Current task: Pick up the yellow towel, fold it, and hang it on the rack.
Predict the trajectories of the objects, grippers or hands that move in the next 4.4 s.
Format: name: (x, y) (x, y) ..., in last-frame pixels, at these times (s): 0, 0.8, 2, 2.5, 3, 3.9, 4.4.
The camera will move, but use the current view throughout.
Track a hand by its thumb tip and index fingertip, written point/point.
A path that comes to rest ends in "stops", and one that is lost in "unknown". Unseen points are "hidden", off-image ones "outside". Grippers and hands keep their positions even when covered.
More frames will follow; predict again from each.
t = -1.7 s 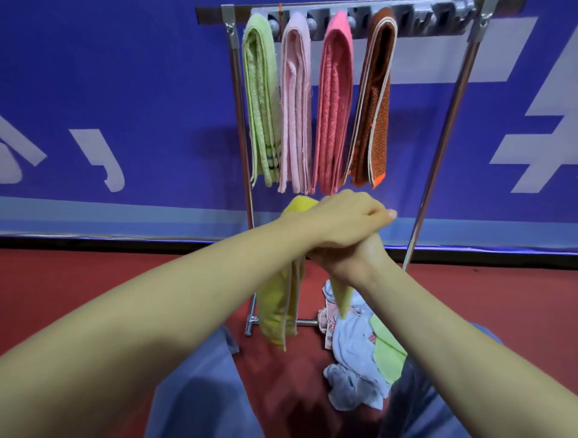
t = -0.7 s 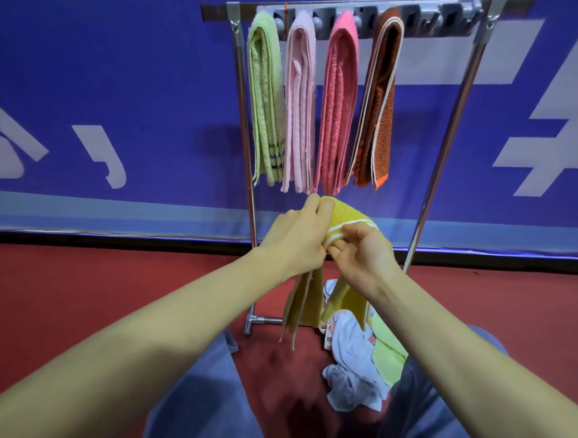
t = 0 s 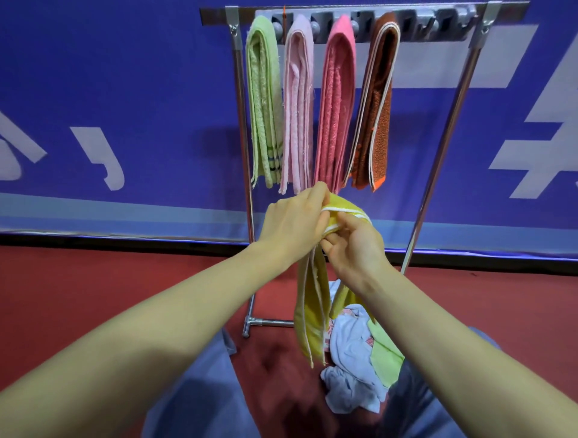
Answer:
yellow towel: (327, 266) (301, 283) (322, 272) (327, 266) (340, 241) (420, 144) (408, 111)
left hand: (326, 207)/(320, 199) (335, 220)/(332, 216) (327, 240)/(326, 226) (334, 244)/(323, 204) (335, 183)/(349, 172) (405, 92)/(412, 74) (411, 46)/(426, 33)
right hand: (332, 215)/(323, 205) (329, 219)/(321, 206) (341, 213)/(336, 214) (346, 205)/(334, 201) (353, 211)/(353, 203) (452, 74)/(451, 56) (457, 43)/(452, 17)

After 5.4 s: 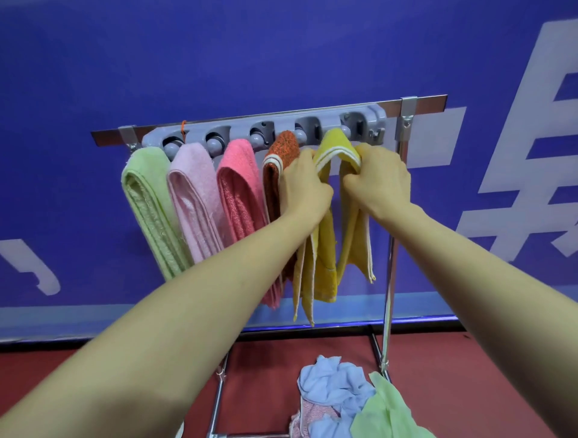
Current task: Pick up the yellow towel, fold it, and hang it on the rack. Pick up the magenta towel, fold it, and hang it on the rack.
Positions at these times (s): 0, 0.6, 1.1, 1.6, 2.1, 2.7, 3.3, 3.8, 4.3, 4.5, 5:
yellow towel: (334, 221) (334, 216) (338, 214) (333, 214) (338, 215) (335, 211) (339, 236) stops
light green cloth: (387, 414) (387, 414) (387, 414) (387, 414) (387, 414) (387, 414) (387, 414) (387, 414) (387, 414) (387, 414) outside
left hand: (315, 184)/(319, 167) (318, 250)/(319, 253) (320, 237)/(322, 245) (307, 256)/(316, 253) (323, 283)/(330, 270) (320, 285)/(318, 295) (322, 391)/(328, 393) outside (314, 419)/(314, 417) (313, 425)/(315, 422) outside/(321, 425)
right hand: (354, 172)/(357, 171) (364, 226)/(366, 234) (359, 246)/(360, 250) (341, 267)/(347, 270) (331, 276)/(337, 284) (351, 279)/(352, 291) (360, 391)/(354, 393) outside (348, 425)/(354, 424) (347, 426)/(354, 414) (350, 418)/(357, 418)

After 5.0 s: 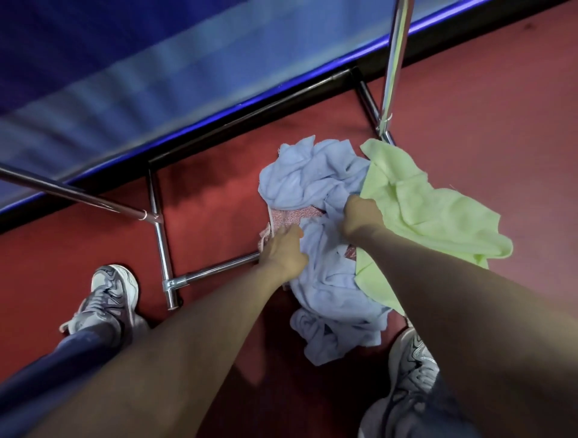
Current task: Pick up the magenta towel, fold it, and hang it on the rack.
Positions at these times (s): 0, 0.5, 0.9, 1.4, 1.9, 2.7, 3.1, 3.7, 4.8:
magenta towel with leaf pattern: (294, 219) (294, 219) (294, 219) (294, 219) (294, 219) (345, 249) (300, 199) (59, 86) (230, 239)
light green cloth: (420, 217) hidden hidden hidden (203, 282) (242, 259) stops
left hand: (302, 255)/(300, 234) (268, 232)/(269, 232) (99, 389)/outside unknown
right hand: (338, 216)/(349, 210) (280, 199)/(257, 198) unknown

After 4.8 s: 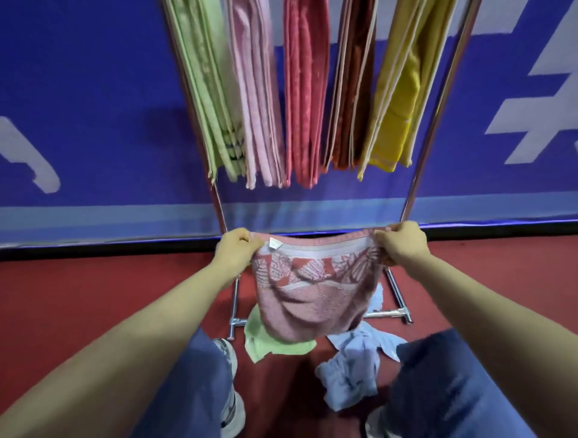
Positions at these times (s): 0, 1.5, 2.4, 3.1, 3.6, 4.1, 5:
magenta towel with leaf pattern: (316, 284) (298, 275) (299, 265) (301, 273) (306, 276) stops
left hand: (262, 240)/(254, 250) (296, 253)/(286, 251) (296, 241)/(283, 233) (294, 252)/(297, 239) (300, 266)/(309, 234) (296, 260)/(305, 225) (296, 253)/(303, 219)
right hand: (377, 235)/(385, 245) (301, 242)/(312, 251) (308, 240)/(313, 249) (302, 253)/(303, 252) (304, 254)/(309, 248) (304, 257)/(301, 244) (301, 248)/(306, 244)

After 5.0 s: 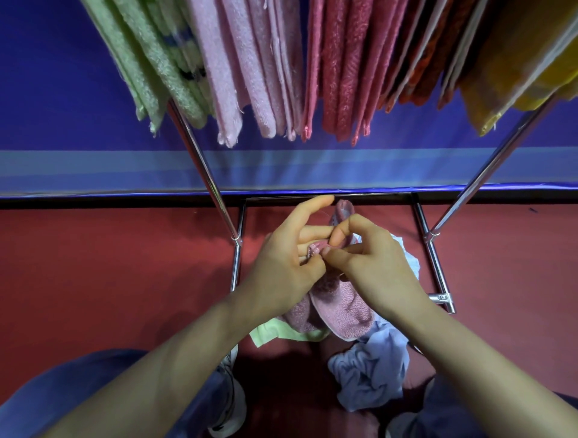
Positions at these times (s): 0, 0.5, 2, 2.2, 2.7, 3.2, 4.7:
magenta towel with leaf pattern: (330, 294) (310, 267) (335, 316) (335, 361) hidden hidden hidden
left hand: (315, 260)/(331, 202) (268, 219)/(271, 166) (276, 300)/(314, 305) (270, 322)/(309, 332) unknown
right hand: (325, 251)/(335, 248) (350, 239)/(349, 242) (388, 275)/(389, 276) (402, 314)/(405, 321) unknown

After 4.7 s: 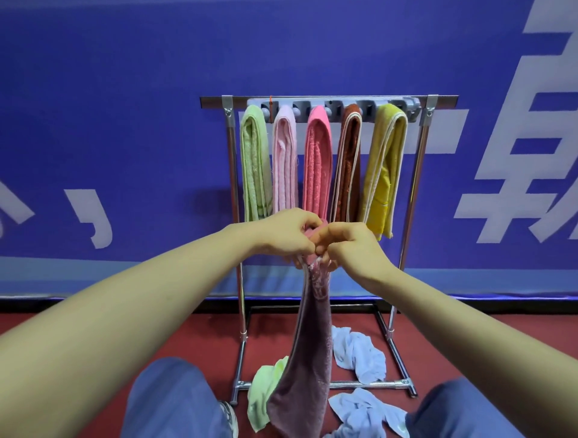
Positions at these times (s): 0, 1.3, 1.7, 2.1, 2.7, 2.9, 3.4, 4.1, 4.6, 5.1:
magenta towel with leaf pattern: (309, 339) (319, 332) (318, 327) (321, 321) (306, 301) (306, 287) (296, 307) (315, 297) (314, 293) (316, 289)
left hand: (309, 254)/(324, 242) (306, 242)/(310, 244) (322, 245)/(315, 227) (310, 330)/(312, 326) (305, 292)/(307, 287) (292, 294)/(301, 289) (291, 295)/(294, 282) (312, 310)/(319, 284) (307, 303)/(309, 297) (300, 305)/(301, 299)
right hand: (333, 257)/(312, 250) (326, 246)/(336, 233) (321, 272)/(318, 260) (325, 261)/(322, 264) (309, 296)/(305, 297) (312, 290)/(308, 290) (320, 295)/(318, 284) (319, 289)/(305, 289) (320, 286)/(320, 289) (318, 297)/(313, 287)

